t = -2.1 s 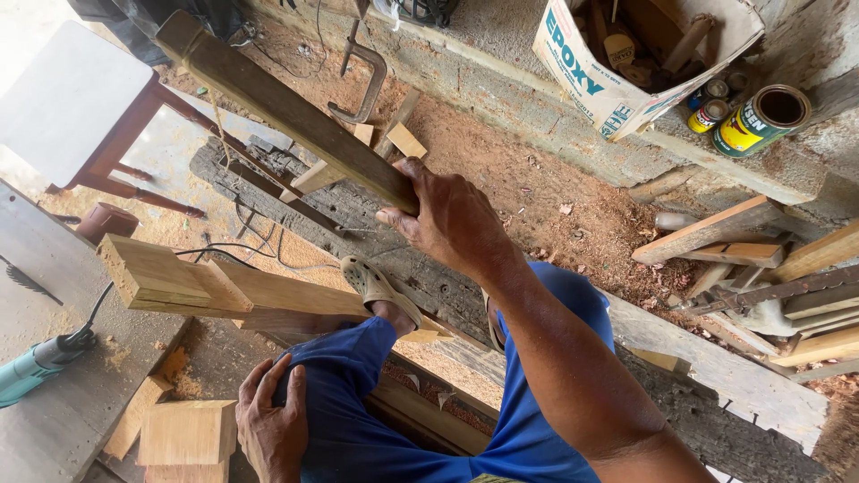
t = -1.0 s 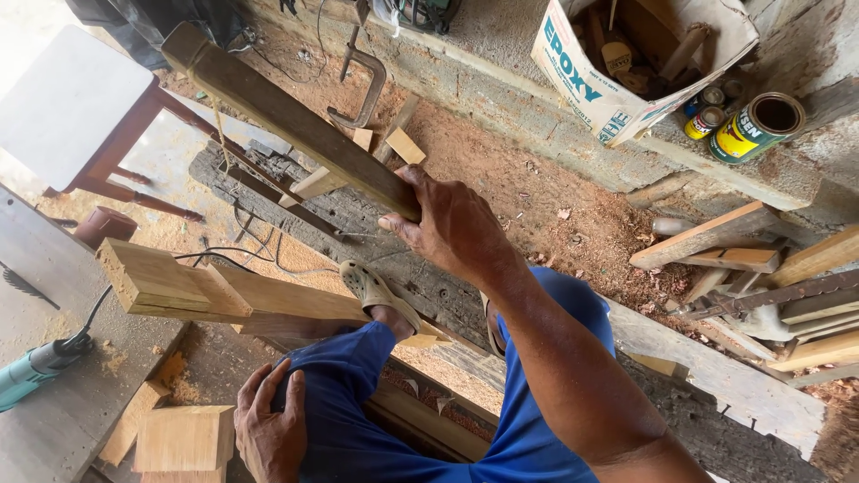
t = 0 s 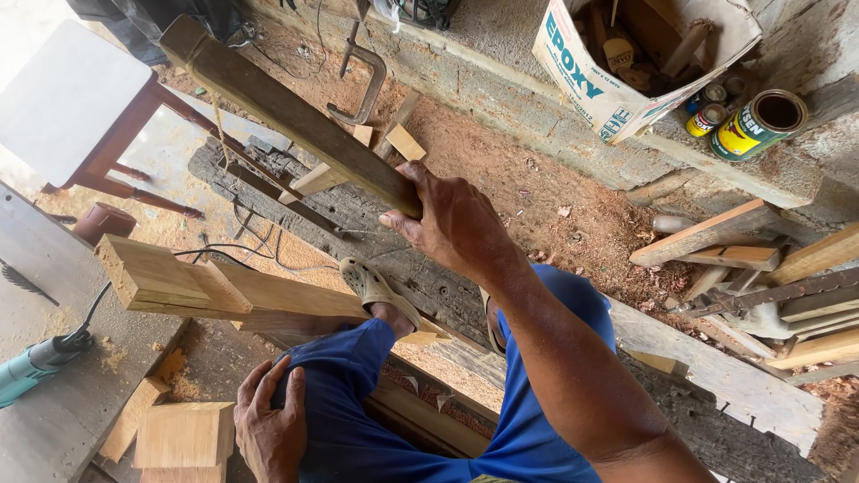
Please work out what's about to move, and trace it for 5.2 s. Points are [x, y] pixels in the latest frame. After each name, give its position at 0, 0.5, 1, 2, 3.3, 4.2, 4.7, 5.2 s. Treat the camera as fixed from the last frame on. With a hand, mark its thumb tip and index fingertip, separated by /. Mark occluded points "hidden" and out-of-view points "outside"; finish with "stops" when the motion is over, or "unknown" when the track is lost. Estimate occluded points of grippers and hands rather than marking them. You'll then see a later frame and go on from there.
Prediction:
wooden frame bow saw: [317, 177] [315, 177] [316, 177] [314, 178] [317, 179] [307, 169] [298, 183] [304, 186]
right hand: [381, 220]/[404, 172] [381, 221]/[404, 172] [381, 221]/[403, 171] [383, 221]/[403, 171] [383, 222]/[403, 170] [356, 213]/[375, 165] [365, 224]/[376, 169] [364, 230]/[378, 174]

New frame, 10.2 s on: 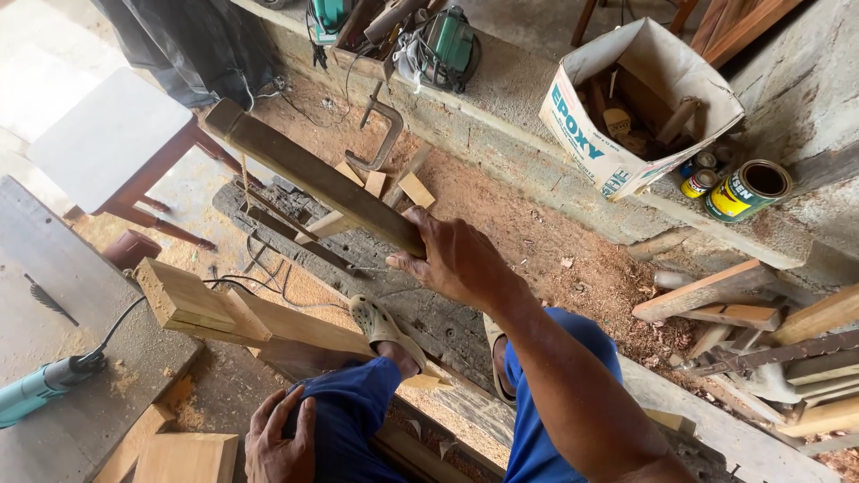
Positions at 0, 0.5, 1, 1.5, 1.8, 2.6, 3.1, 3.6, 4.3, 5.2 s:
wooden frame bow saw: [329, 224] [330, 223] [328, 228] [329, 227] [328, 227] [319, 253] [317, 273] [233, 288] [255, 285] [171, 246]
left hand: [310, 404]/[298, 389] [309, 402]/[298, 388] [309, 401]/[297, 389] [309, 402]/[298, 389] [310, 401]/[297, 389] [309, 406]/[297, 392] [311, 407]/[302, 392] [310, 407]/[301, 392] [225, 357]/[180, 338] [175, 339]/[168, 303]
right hand: [389, 265]/[408, 219] [390, 265]/[411, 224] [385, 274]/[406, 231] [387, 272]/[406, 233] [386, 273]/[406, 233] [409, 288]/[434, 256] [433, 360]/[450, 355] [361, 439]/[377, 432] [375, 437]/[389, 426] [227, 334]/[246, 306]

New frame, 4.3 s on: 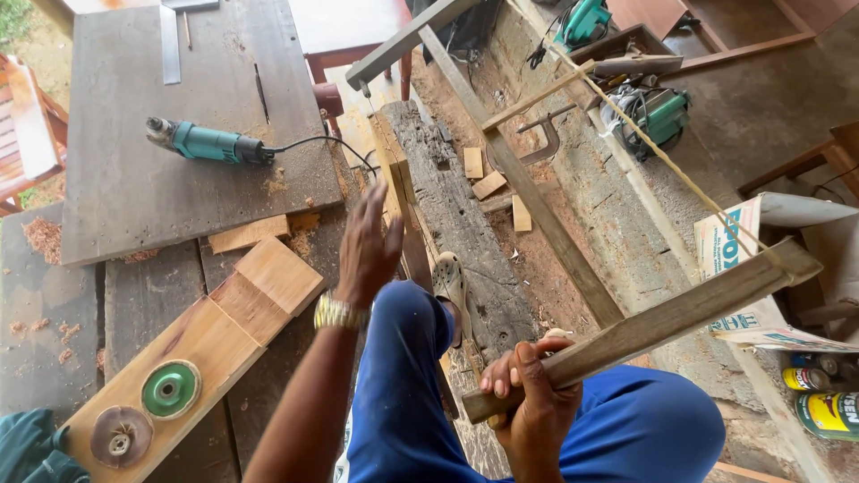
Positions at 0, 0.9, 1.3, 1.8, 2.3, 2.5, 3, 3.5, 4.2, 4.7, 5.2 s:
wooden frame bow saw: [521, 181] [466, 115] [517, 185] [471, 137] [527, 179] [495, 147] [522, 188] [476, 127] [481, 151] [529, 199] [506, 155]
left hand: [403, 220]/[383, 184] [374, 182]/[384, 154] [385, 165]/[382, 169] [387, 164]/[384, 165] [392, 170]/[386, 157] stops
right hand: [525, 348]/[539, 348] [448, 203]/[466, 194] [533, 355]/[547, 335] [475, 259]/[480, 260] [531, 330]/[539, 320] [481, 254]/[486, 251] [523, 343]/[536, 335] [469, 233]/[477, 233] [486, 267]/[491, 269] [538, 374]/[552, 376] [487, 272]/[495, 281]

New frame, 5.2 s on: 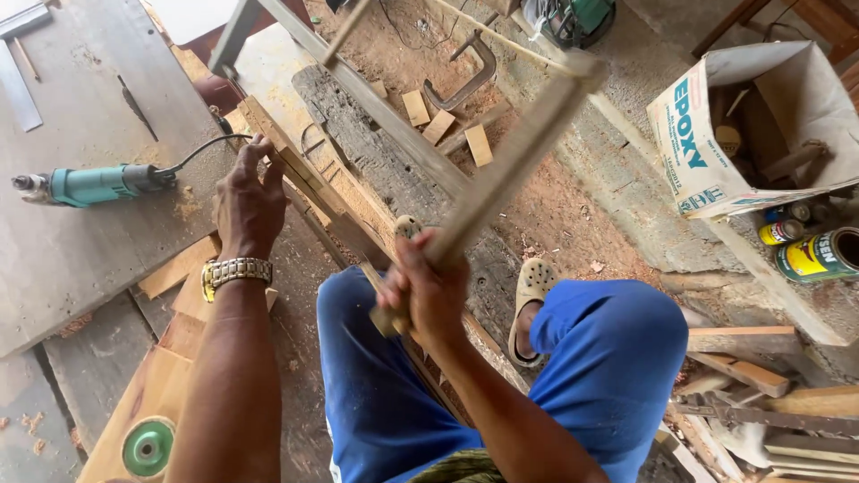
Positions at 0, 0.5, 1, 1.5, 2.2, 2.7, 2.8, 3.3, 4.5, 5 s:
wooden frame bow saw: [383, 114] [379, 122] [419, 161] [371, 113] [379, 121] [374, 98] [368, 100] [298, 28] [373, 130] [322, 94]
left hand: [279, 161]/[271, 149] [277, 163]/[267, 145] [278, 165]/[271, 151] [279, 164]/[268, 148] [284, 172]/[266, 148] [342, 205]/[291, 185] [337, 203]/[303, 194] [332, 208]/[290, 183] stops
right hand: [404, 249]/[417, 256] [431, 277]/[441, 280] [484, 350]/[495, 341] [405, 259]/[413, 267] [408, 265]/[416, 269] [398, 255]/[415, 267] [393, 254]/[412, 263] [369, 197]/[387, 199] [466, 309]/[474, 311] [391, 220]/[399, 227]

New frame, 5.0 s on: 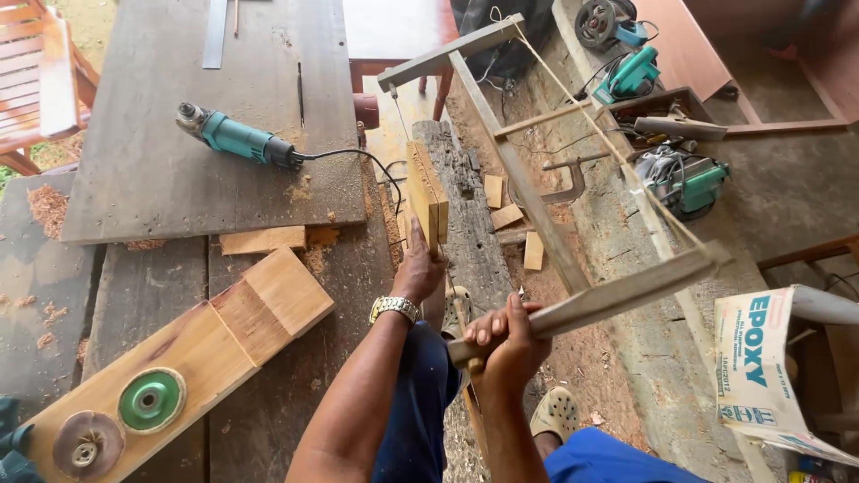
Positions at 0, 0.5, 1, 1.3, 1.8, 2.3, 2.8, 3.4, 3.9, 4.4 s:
wooden frame bow saw: [517, 174] [515, 156] [548, 236] [525, 178] [553, 226] [550, 235] [547, 210] [549, 208] [570, 260] [548, 205]
left hand: [435, 258]/[404, 213] [439, 263]/[404, 217] [441, 262]/[409, 216] [439, 261]/[408, 217] [435, 262]/[406, 219] [435, 261]/[415, 228] [422, 264]/[410, 229] [433, 256]/[422, 244] [428, 263]/[426, 258] [432, 259]/[413, 233]
right hand: [518, 303]/[522, 312] [511, 283]/[552, 250] [557, 446]/[570, 428] [518, 321]/[531, 312] [555, 413]/[572, 394] [532, 412]/[551, 399] [513, 329]/[528, 322] [526, 350]/[541, 338] outside/[589, 459] [525, 352]/[540, 343]

